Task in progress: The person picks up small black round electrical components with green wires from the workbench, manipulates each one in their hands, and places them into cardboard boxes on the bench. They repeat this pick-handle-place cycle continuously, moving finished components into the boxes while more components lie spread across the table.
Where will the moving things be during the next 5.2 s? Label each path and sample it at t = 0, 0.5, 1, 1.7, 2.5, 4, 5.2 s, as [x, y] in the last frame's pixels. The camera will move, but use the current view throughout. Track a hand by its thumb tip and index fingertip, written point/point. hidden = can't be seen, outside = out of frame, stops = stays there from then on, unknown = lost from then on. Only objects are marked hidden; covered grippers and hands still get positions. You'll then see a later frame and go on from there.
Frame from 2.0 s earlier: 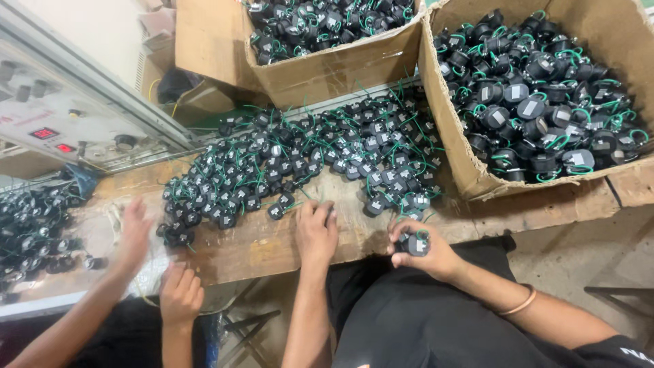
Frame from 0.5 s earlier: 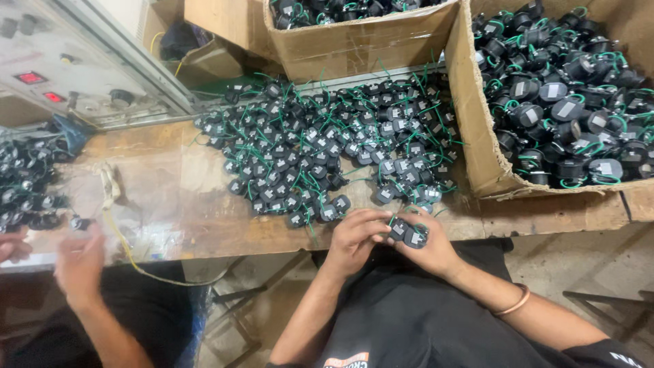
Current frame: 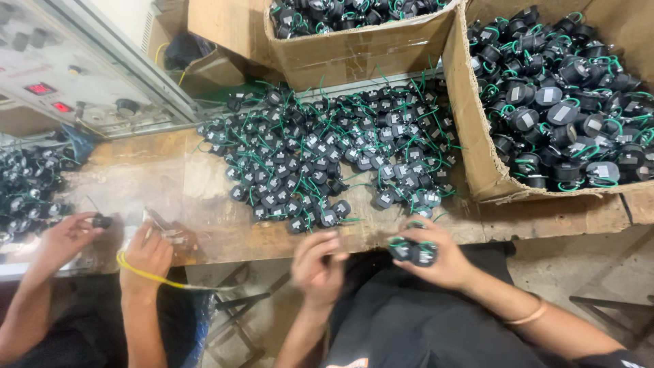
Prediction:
bunch of black round components with green wires: [423, 254] [565, 24] hidden hidden hidden hidden hidden
black round component with green wire: [401, 248] [535, 32] hidden hidden hidden hidden hidden
black round component with green wire: [297, 224] [297, 224] [294, 232] [306, 241] [391, 263] [389, 259] [398, 248]
black round component with green wire: hidden hidden hidden [259, 212] [259, 212] [259, 212] [262, 230]
left hand: [342, 250]/[333, 245] [317, 227]/[295, 211] [297, 234]/[291, 219] [285, 243]/[297, 232] [350, 252]/[338, 252] [378, 254]/[365, 252] [283, 224]/[277, 223]
right hand: [400, 263]/[394, 238] [533, 43]/[549, 5] [465, 206]/[462, 195] [390, 259]/[379, 224] [380, 276]/[384, 255] [380, 274]/[378, 251] [390, 262]/[383, 220]

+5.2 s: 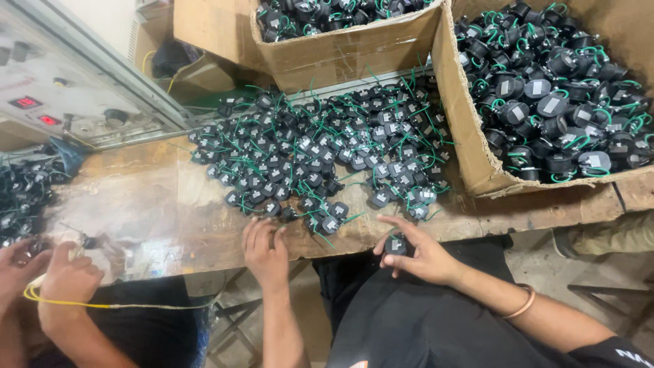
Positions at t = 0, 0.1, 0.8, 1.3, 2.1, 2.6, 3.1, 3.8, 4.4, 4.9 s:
black round component with green wire: [260, 235] [260, 236] [388, 251] [406, 253] [407, 252] [400, 252] [402, 261] [427, 233] [428, 230] [425, 227]
black round component with green wire: [288, 215] [288, 215] [288, 215] [288, 215] [291, 234] [378, 259] [383, 261] [406, 233] [407, 229] [406, 221]
black round component with green wire: hidden hidden hidden hidden [314, 221] [314, 221] [314, 221] [312, 219] [296, 225] [279, 237]
left hand: [280, 228]/[274, 227] [263, 230]/[259, 228] [379, 254]/[371, 246] [281, 225]/[275, 208] [298, 234]/[286, 222] [376, 250]/[372, 240] [380, 249]/[363, 246] [309, 233]/[313, 220] [291, 226]/[290, 220] [269, 234]/[273, 227]
right hand: [389, 260]/[380, 219] [392, 253]/[381, 217] [385, 270]/[380, 250] [382, 275]/[393, 259] [384, 269]/[396, 258] [380, 268]/[373, 234] [380, 277]/[377, 254] [417, 240]/[400, 228] [417, 236]/[401, 223] [411, 234]/[397, 215]

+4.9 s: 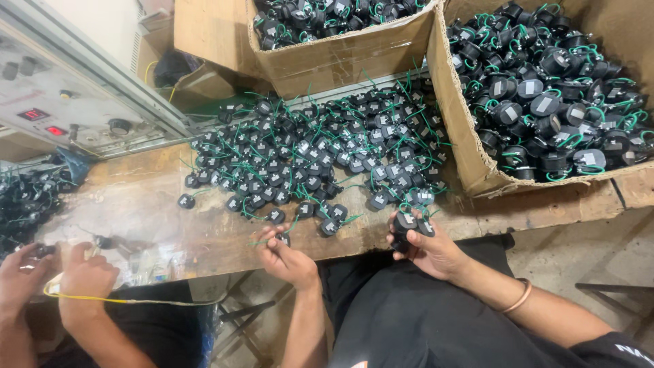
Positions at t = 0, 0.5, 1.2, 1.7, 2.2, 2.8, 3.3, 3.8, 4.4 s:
black round component with green wire: [425, 228] [411, 237] [417, 256] [499, 2] hidden hidden hidden hidden hidden
black round component with green wire: [405, 222] [392, 229] [397, 250] hidden hidden hidden hidden hidden hidden
black round component with green wire: [281, 240] [380, 246] [383, 265] hidden hidden hidden hidden hidden hidden
black round component with green wire: [276, 217] [276, 217] [276, 217] [288, 234] [282, 234] [391, 251] [384, 262] [398, 256] [403, 245]
left hand: [271, 238]/[274, 231] [374, 232]/[370, 228] [357, 255]/[344, 250] [297, 222]/[286, 210] [295, 220]/[290, 212] [381, 229]/[388, 224] [368, 241]/[358, 243] [299, 202]/[290, 190] [291, 209]/[292, 203]
right hand: [411, 235]/[397, 217] [393, 250]/[383, 223] [391, 273]/[383, 250] [471, 25]/outside [477, 62]/[473, 19] [386, 269]/[376, 242] [385, 274]/[387, 254] [396, 262]/[381, 249] [393, 257]/[384, 233]

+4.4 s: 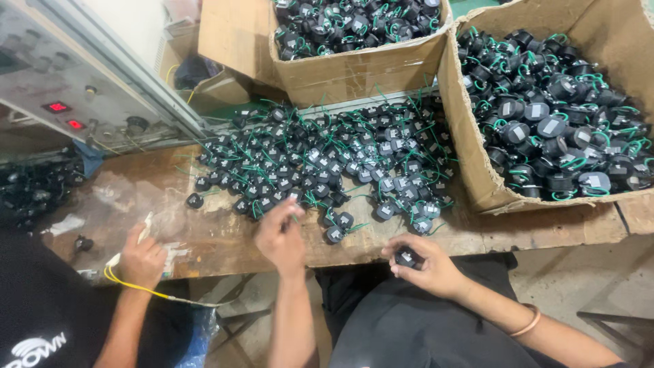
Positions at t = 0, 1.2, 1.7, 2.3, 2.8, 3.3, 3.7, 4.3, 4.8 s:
black round component with green wire: [289, 218] [409, 251] [397, 264] hidden hidden hidden hidden hidden hidden
black round component with green wire: [280, 223] [280, 223] [278, 231] [400, 268] [383, 277] [407, 274] [409, 271] stops
left hand: [296, 215]/[298, 209] [351, 241]/[346, 229] [279, 220]/[273, 216] [391, 254]/[403, 246] [378, 264]/[364, 264] [297, 218]/[288, 210] [303, 210]/[289, 204] [388, 255]/[389, 246] [386, 260]/[374, 257]
right hand: [394, 270]/[387, 245] [399, 264]/[400, 244] [393, 270]/[378, 257] [391, 285]/[384, 256] [384, 291]/[379, 270] [387, 291]/[399, 277] [387, 288]/[401, 274] [382, 279]/[379, 247] [385, 282]/[381, 261]

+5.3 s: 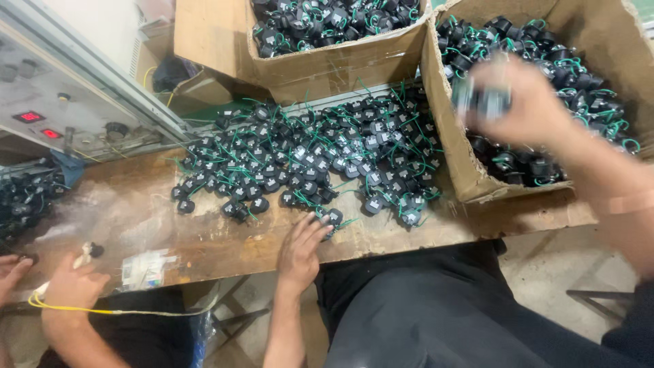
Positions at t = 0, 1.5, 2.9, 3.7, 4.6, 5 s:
black round component with green wire: [323, 231] [314, 252] [384, 271] [393, 270] [388, 252] hidden
black round component with green wire: hidden [314, 217] [314, 217] [308, 229] [332, 259] [392, 256]
left hand: [310, 244]/[326, 227] [322, 245]/[322, 244] [324, 242]/[322, 247] [322, 227]/[309, 218] [329, 246]/[330, 241] [378, 260]/[383, 249]
right hand: [459, 121]/[465, 92] [382, 267]/[366, 226] [379, 288]/[368, 269] [386, 277]/[373, 272] [382, 270]/[371, 235] [388, 267]/[380, 249]

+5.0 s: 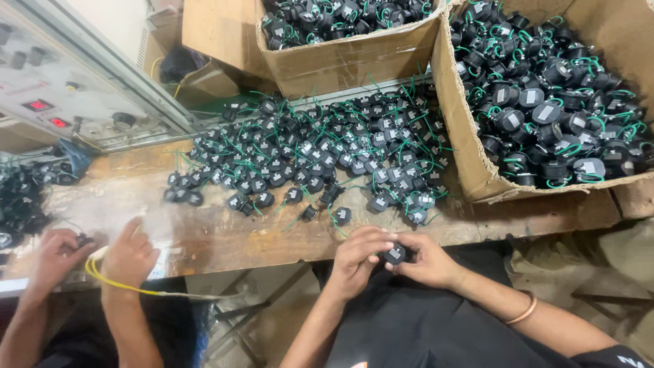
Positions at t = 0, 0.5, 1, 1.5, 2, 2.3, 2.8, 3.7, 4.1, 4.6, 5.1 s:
black round component with green wire: [395, 254] [394, 253] [393, 255] [391, 241] hidden hidden hidden hidden hidden hidden hidden
black round component with green wire: [309, 213] [309, 213] [318, 219] [315, 233] [391, 266] [397, 253] [406, 254] [408, 251] [397, 260] [394, 263] [479, 243]
black round component with green wire: [342, 215] [342, 215] [342, 215] [342, 215] [342, 215] [342, 215] [342, 215] [320, 216] [386, 251] [382, 253] [456, 234]
left hand: [382, 258]/[387, 247] [349, 245]/[345, 240] [327, 221]/[320, 211] [328, 233]/[312, 229] [375, 245]/[377, 232] [382, 257]/[382, 250] [315, 228]/[313, 230] [308, 219]/[308, 212] [372, 237]/[375, 235] [371, 246]/[355, 246] [301, 220]/[296, 214]
right hand: [391, 264]/[384, 247] [384, 267]/[384, 250] [385, 269]/[371, 231] [385, 256]/[370, 225] [381, 284]/[377, 265] [382, 273]/[385, 253] [382, 273]/[395, 258] [383, 265]/[388, 252] [377, 275]/[369, 244] [376, 271]/[372, 246] [458, 247]/[445, 226]

